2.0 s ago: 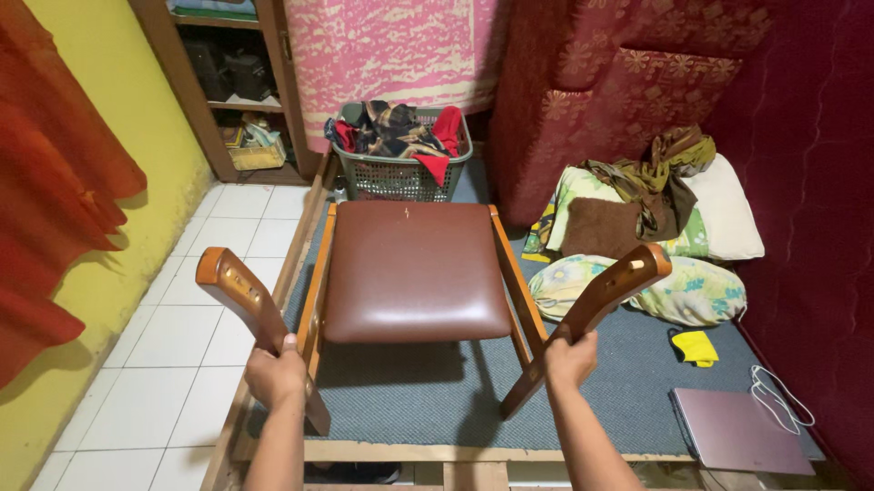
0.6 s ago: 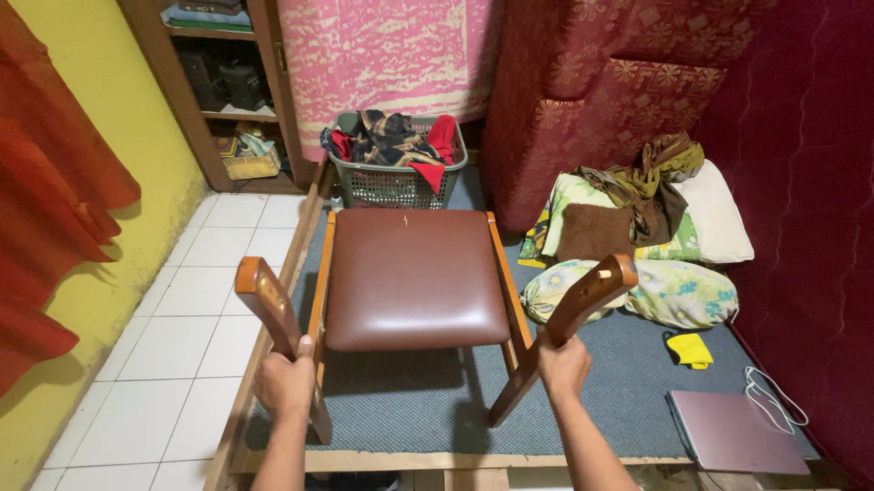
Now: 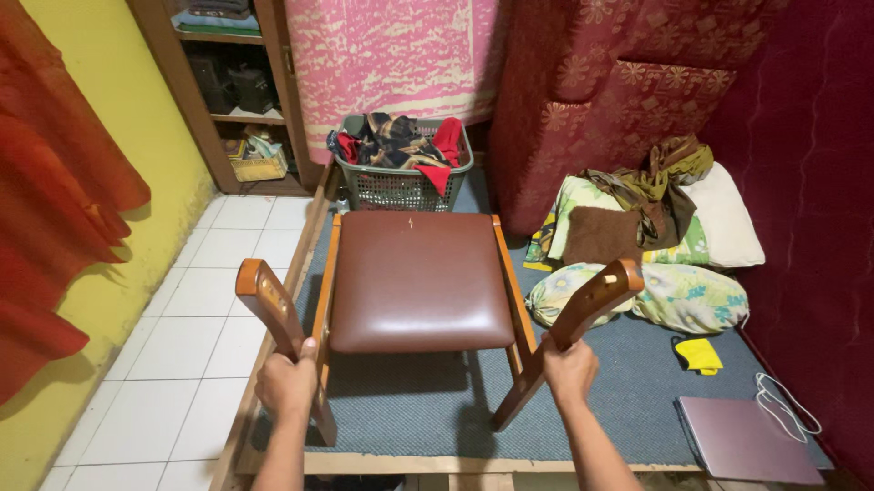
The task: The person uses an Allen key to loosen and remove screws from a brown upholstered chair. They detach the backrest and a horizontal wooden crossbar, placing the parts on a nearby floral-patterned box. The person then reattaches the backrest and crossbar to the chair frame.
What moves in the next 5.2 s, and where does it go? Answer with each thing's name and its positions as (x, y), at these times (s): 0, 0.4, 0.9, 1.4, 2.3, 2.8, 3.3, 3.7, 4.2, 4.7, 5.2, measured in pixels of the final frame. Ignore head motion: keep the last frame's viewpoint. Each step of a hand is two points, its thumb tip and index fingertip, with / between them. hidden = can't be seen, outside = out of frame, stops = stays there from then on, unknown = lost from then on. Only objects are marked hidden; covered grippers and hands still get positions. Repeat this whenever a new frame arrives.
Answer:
wooden chair with brown padded seat: (421, 285) (419, 282) (419, 283) (416, 284) (383, 224) stops
wooden chair side frame: (314, 341) (312, 340) (312, 342) (308, 343) (326, 257) stops
left hand: (312, 343)/(298, 367) (308, 343)/(296, 362) (307, 341)/(293, 364) (302, 343)/(289, 360) (290, 387)/(280, 372) (91, 448)/(94, 430) outside outside outside (87, 136)/(102, 137) (212, 124)/(227, 129)
right hand: (545, 336)/(557, 342) (545, 334)/(557, 338) (545, 335)/(558, 340) (550, 333)/(563, 337) (433, 403)/(438, 399) (256, 416)/(262, 412) (64, 388)/(82, 378) (20, 319)/(45, 312) (93, 209)/(113, 208) (186, 163)/(202, 167) (262, 164)/(278, 172)

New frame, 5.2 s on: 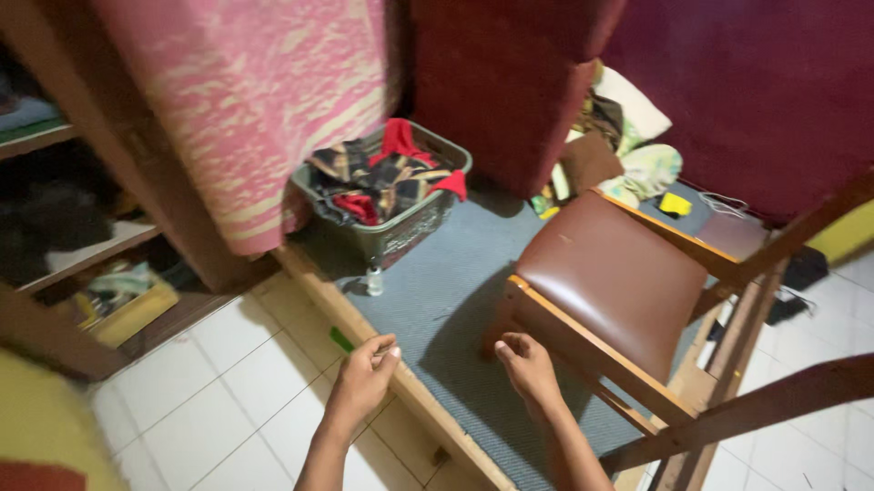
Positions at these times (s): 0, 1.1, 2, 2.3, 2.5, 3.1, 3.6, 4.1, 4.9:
wooden chair with brown padded seat: (615, 284) (632, 250) (624, 251) (632, 265) (634, 268) (612, 270) (615, 270) (616, 275) (614, 256)
wooden chair side frame: (642, 396) (673, 352) (662, 387) (668, 384) (662, 379) (664, 379) (660, 366) (661, 366) (675, 410)
left hand: (396, 350)/(393, 338) (551, 270)/(541, 274) (554, 263)/(539, 270) (557, 261)/(554, 269) (559, 268)/(557, 277) (559, 274)/(547, 287) (561, 267)/(570, 286) (567, 276)/(575, 286) (570, 260)/(577, 270)
right hand: (500, 344)/(504, 336) (578, 295)/(599, 305) (602, 363)/(591, 372) (582, 336)/(574, 327) (578, 330)/(570, 320) (574, 343)/(569, 341) (593, 339)/(591, 328) (593, 328)/(591, 316) (581, 378)/(582, 371)

